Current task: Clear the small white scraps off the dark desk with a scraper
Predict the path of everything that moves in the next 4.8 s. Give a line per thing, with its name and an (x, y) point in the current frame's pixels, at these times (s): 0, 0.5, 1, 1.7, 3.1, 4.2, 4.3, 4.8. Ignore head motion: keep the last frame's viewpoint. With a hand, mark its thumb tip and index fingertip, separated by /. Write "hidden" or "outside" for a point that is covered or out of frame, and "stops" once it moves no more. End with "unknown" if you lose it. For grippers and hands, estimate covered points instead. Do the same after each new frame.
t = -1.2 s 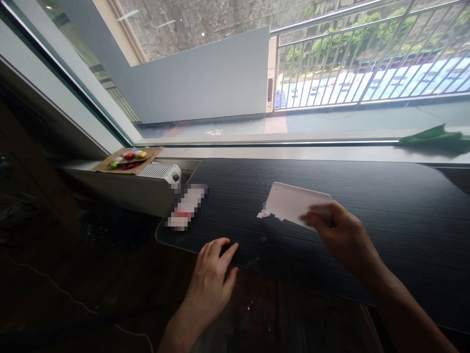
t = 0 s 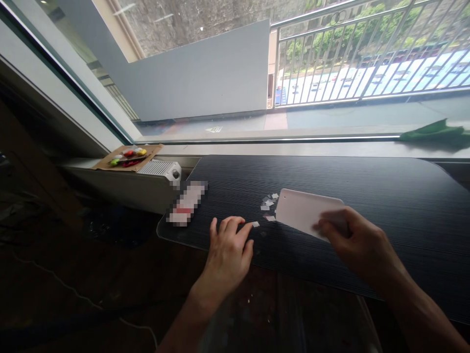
white plastic scraper: (309, 213) (318, 217) (309, 225) (317, 232) (318, 228) (316, 220) (308, 213) (314, 230)
square white scrap: (256, 225) (265, 218) (257, 224) stops
square white scrap: (270, 218) (278, 210) (272, 233) (267, 230) stops
left hand: (245, 239)/(253, 227) (258, 228)/(262, 217) (254, 226)/(259, 218) (239, 244)/(247, 234) (237, 247)/(245, 234) (238, 253)/(249, 244) (238, 255)/(249, 244) (239, 257)/(249, 244)
right hand: (320, 221)/(322, 222) (327, 227)/(331, 228) (318, 231)/(321, 232) (327, 240)/(330, 240) (330, 233)/(330, 238) (329, 221)/(326, 223) (322, 216)/(316, 220) (322, 227)/(315, 231)

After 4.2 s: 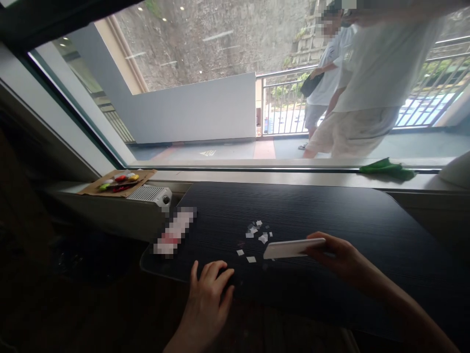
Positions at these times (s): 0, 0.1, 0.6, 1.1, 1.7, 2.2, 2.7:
white plastic scraper: (294, 248) (287, 241) (292, 258) (304, 253) (320, 262) (349, 278) (352, 336)
right hand: (303, 249)/(303, 251) (297, 245)/(295, 247) (298, 255)/(295, 259) (312, 252)/(307, 255) (334, 271)/(331, 262) (360, 289)/(363, 282) outside/(357, 325)

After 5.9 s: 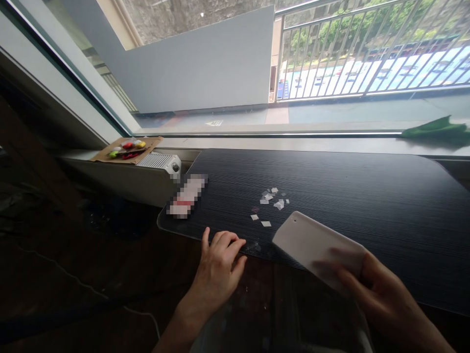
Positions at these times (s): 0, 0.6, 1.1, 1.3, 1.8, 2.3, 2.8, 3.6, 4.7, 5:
white plastic scraper: (319, 251) (302, 249) (293, 255) (298, 251) (297, 254) (306, 251) (307, 253) (309, 253) (288, 216) (296, 217)
square white scrap: (266, 224) (266, 224) (266, 224) (266, 224) (266, 224) (266, 224) (266, 224) (266, 224) (254, 217) (258, 222)
left hand: (237, 254)/(247, 244) (239, 256)/(249, 246) (242, 256)/(253, 251) (244, 256)/(254, 252) (248, 255)/(254, 255) (248, 255)/(256, 256) (249, 255)/(256, 257) (246, 263)/(251, 270) (241, 242)/(245, 233) (242, 240)/(247, 233)
right hand: (329, 262)/(323, 252) (313, 260)/(307, 252) (310, 258)/(302, 251) (310, 260)/(303, 250) (310, 260)/(303, 253) (315, 259)/(311, 250) (317, 261)/(314, 251) (320, 262)/(316, 255) (298, 227)/(296, 220) (305, 227)/(301, 221)

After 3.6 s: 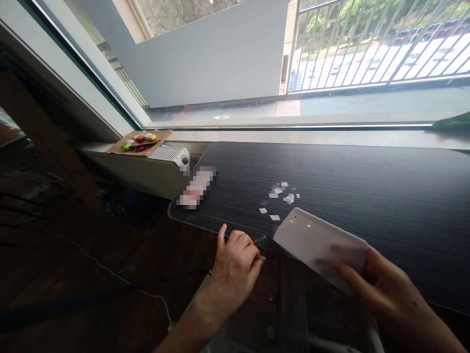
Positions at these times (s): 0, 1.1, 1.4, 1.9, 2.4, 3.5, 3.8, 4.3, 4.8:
white plastic scraper: (320, 249) (299, 211) (307, 212) (322, 219) (325, 233) (368, 237) (380, 238) (380, 253) (379, 255)
square white scrap: (263, 211) (263, 211) (263, 211) (263, 211) (275, 229) (333, 244) (330, 247) (329, 267) hidden
square white scrap: (275, 218) (262, 210) (266, 215) (281, 216) (283, 222) stops
left hand: (254, 255)/(259, 262) (249, 234)/(253, 226) (250, 233)/(255, 226) (245, 234)/(251, 224) stops
right hand: (332, 258)/(327, 251) (310, 222)/(306, 215) (317, 222)/(312, 217) (327, 228)/(320, 219) (333, 243)/(326, 234) unknown

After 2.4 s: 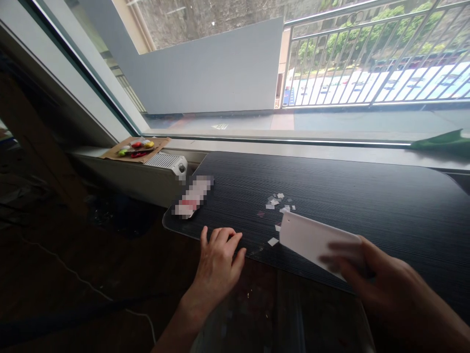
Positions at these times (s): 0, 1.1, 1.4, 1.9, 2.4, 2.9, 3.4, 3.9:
white plastic scraper: (320, 245) (360, 249) (371, 250) (372, 265) (370, 267) (315, 240) (335, 241) (378, 261)
square white scrap: (272, 241) (327, 256) (325, 259) (324, 280) hidden hidden hidden hidden
square white scrap: (278, 227) (278, 227) (278, 227) (278, 227) (278, 227) (278, 249) (289, 247) (290, 245)
left hand: (238, 246)/(244, 237) (242, 246)/(247, 237) (241, 247)/(246, 237) (241, 248)/(246, 236) (241, 247)/(245, 236) (239, 248)/(245, 238) (251, 246)/(257, 237) (240, 247)/(246, 238)

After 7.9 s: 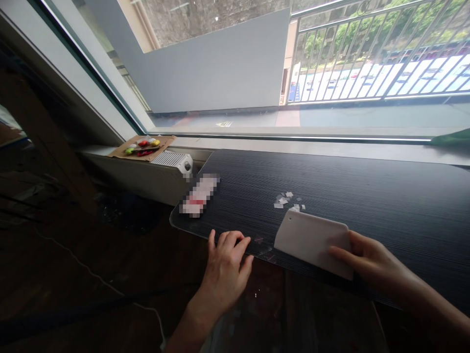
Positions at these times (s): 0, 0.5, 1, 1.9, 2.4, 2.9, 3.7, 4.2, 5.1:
white plastic scraper: (314, 243) (311, 255) (306, 253) (293, 245) (334, 212) (336, 215) (350, 232) (382, 233) (386, 273)
rectangular white scrap: hidden hidden hidden hidden hidden hidden (297, 233) (324, 250) (330, 290)
right hand: (322, 249)/(321, 244) (323, 259)/(321, 258) (320, 253)/(317, 253) (303, 248)/(302, 249) (342, 224)/(340, 220) (345, 227)/(341, 224) (367, 246)/(363, 242) (402, 249)/(398, 244) (414, 280)/(394, 274)

